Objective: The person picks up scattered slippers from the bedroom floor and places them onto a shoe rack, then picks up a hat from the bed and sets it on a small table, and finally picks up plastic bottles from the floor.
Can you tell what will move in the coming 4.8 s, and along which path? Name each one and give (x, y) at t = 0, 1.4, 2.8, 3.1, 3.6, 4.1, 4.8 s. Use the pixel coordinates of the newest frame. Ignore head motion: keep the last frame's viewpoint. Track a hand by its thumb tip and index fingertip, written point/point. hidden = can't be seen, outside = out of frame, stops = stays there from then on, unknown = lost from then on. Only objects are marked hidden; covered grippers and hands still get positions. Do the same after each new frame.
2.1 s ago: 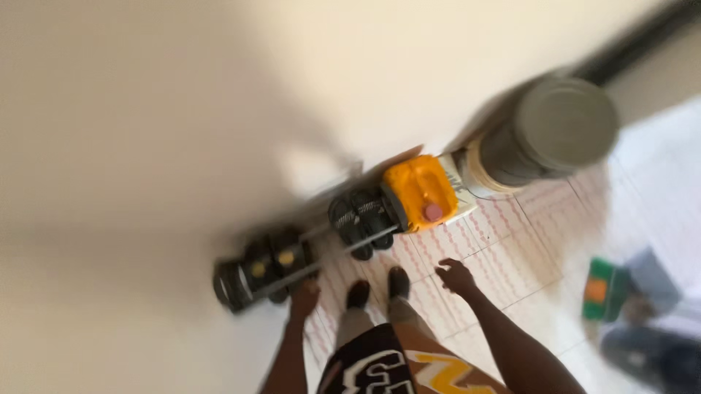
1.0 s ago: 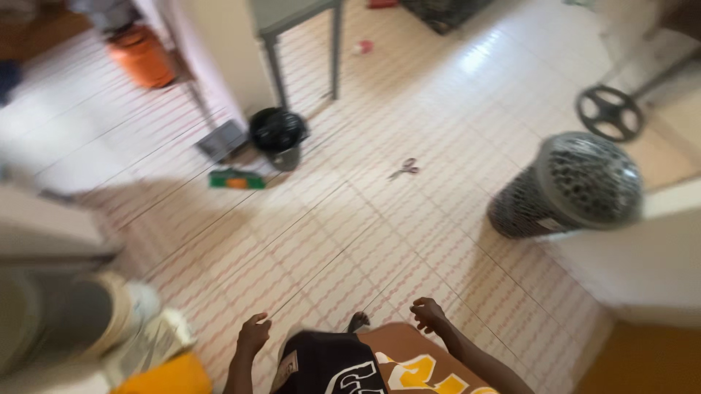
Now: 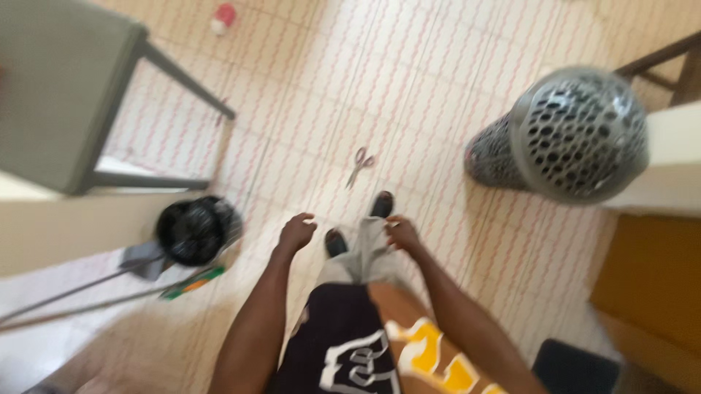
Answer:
purple-handled scissors: (359, 165) (360, 162) outside outside outside outside outside
left hand: (315, 226)/(312, 218) (357, 173)/(355, 177) outside outside outside outside outside
right hand: (384, 224)/(386, 219) (358, 180)/(357, 183) outside outside outside outside outside

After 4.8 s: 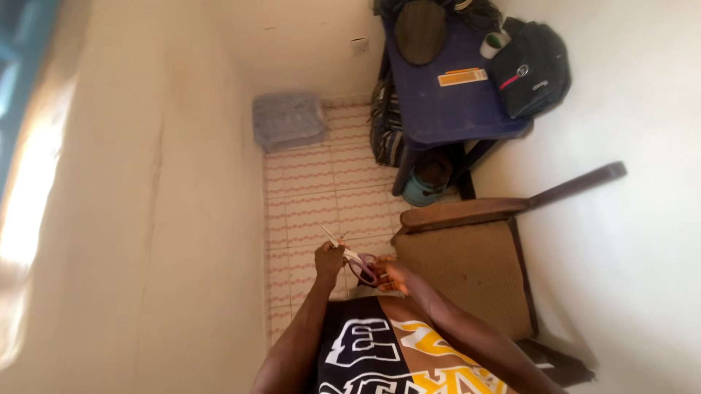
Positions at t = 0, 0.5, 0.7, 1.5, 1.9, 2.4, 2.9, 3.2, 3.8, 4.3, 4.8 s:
purple-handled scissors: (353, 258) (373, 159) (379, 115) (452, 40) (453, 39) (453, 30) (453, 30) (453, 30) hidden hidden hidden
left hand: (345, 242)/(348, 247) (365, 151)/(368, 149) (375, 105)/(378, 108) (408, 45)/(405, 58) (404, 57)/(403, 65) (407, 57)/(407, 63) (406, 51)/(407, 57) (402, 56)/(405, 56) (414, 135)/(423, 105) (420, 244)/(442, 235) outside
right hand: (375, 261)/(372, 265) (393, 165)/(389, 166) (397, 128)/(392, 131) (459, 54)/(457, 57) (458, 47)/(469, 66) (435, 70)/(438, 77) (376, 121)/(378, 131) (345, 146)/(347, 154) (285, 221)/(284, 226) (322, 309)/(319, 312) outside

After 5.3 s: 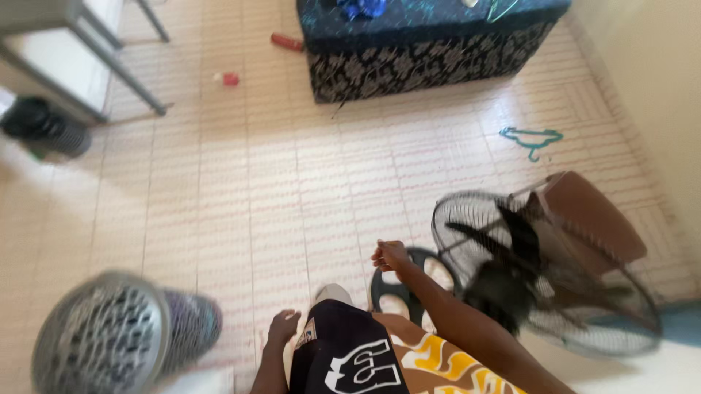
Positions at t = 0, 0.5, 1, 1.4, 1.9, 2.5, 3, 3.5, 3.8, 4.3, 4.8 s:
brown mesh flat cap: hidden hidden hidden outside outside outside outside outside outside (543, 5) (491, 31)
left hand: (305, 306)/(296, 306) (315, 170)/(309, 173) (391, 76)/(385, 76) (459, 35)/(451, 40) outside outside outside outside outside (526, 26)/(525, 40) (490, 62)/(479, 63)
right hand: (378, 240)/(375, 254) (379, 145)/(380, 149) (472, 118)/(472, 123) (533, 60)/(531, 67) outside outside outside outside outside outside outside/(483, 21)

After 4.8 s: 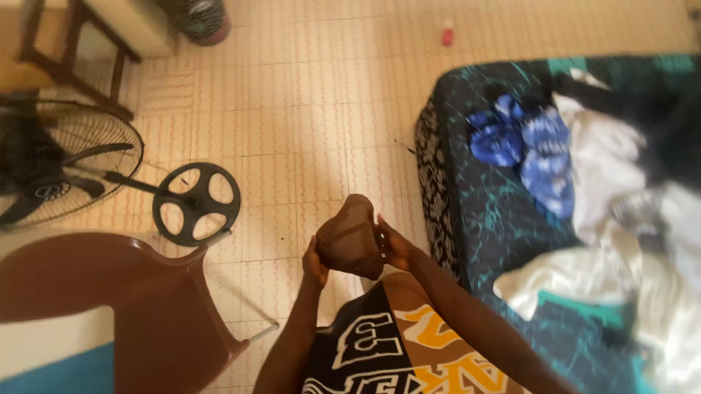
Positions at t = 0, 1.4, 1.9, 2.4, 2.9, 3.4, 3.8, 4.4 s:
brown mesh flat cap: (350, 239) (163, 32) (105, 23) (16, 52) outside outside outside outside
left hand: (312, 235)/(327, 231) (138, 63)/(156, 68) (100, 62)/(114, 67) (17, 86)/(26, 82) outside outside outside outside
right hand: (381, 216)/(363, 227) outside outside (26, 24)/(35, 37) outside outside outside outside

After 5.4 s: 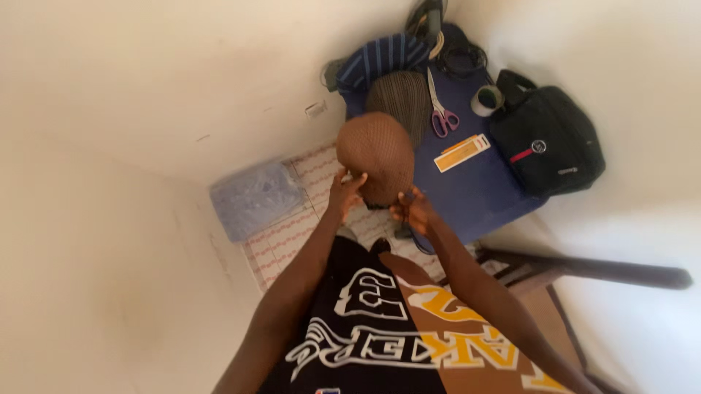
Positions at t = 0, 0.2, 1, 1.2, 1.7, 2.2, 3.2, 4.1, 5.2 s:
brown mesh flat cap: (376, 156) (379, 119) (391, 83) (394, 81) (400, 82) (404, 88) (406, 109) hidden hidden
left hand: (365, 177)/(344, 169) (369, 138)/(348, 132) (381, 90)/(358, 85) (381, 80)/(350, 61) (397, 72)/(386, 49) (399, 97)/(387, 56) (401, 218)/(405, 176) outside outside
right hand: (401, 191)/(402, 184) (402, 160)/(406, 155) (410, 128)/(416, 128) (413, 130)/(421, 132) (411, 132)/(418, 140) (414, 133)/(422, 145) (390, 349)/(386, 347) outside outside

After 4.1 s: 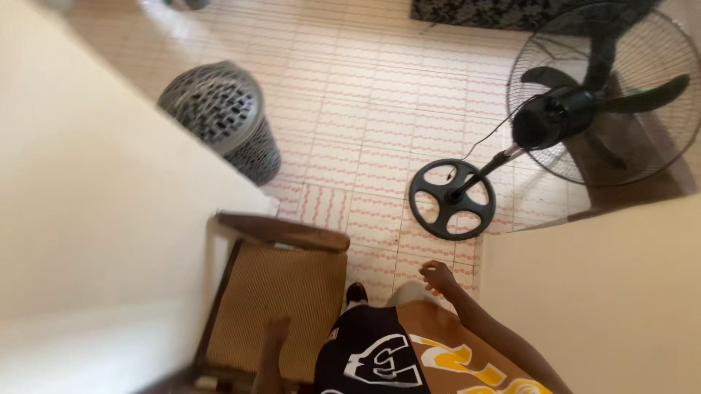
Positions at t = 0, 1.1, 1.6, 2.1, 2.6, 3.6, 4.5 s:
pen with black cap: (428, 27) (428, 27) (428, 27) (428, 27) (428, 27) outside outside
left hand: (297, 313)/(276, 313) (376, 74)/(368, 84) outside outside/(448, 2) (426, 31)/(419, 26) outside outside
right hand: (417, 268)/(420, 265) (450, 39)/(448, 48) outside/(481, 7) outside outside outside outside

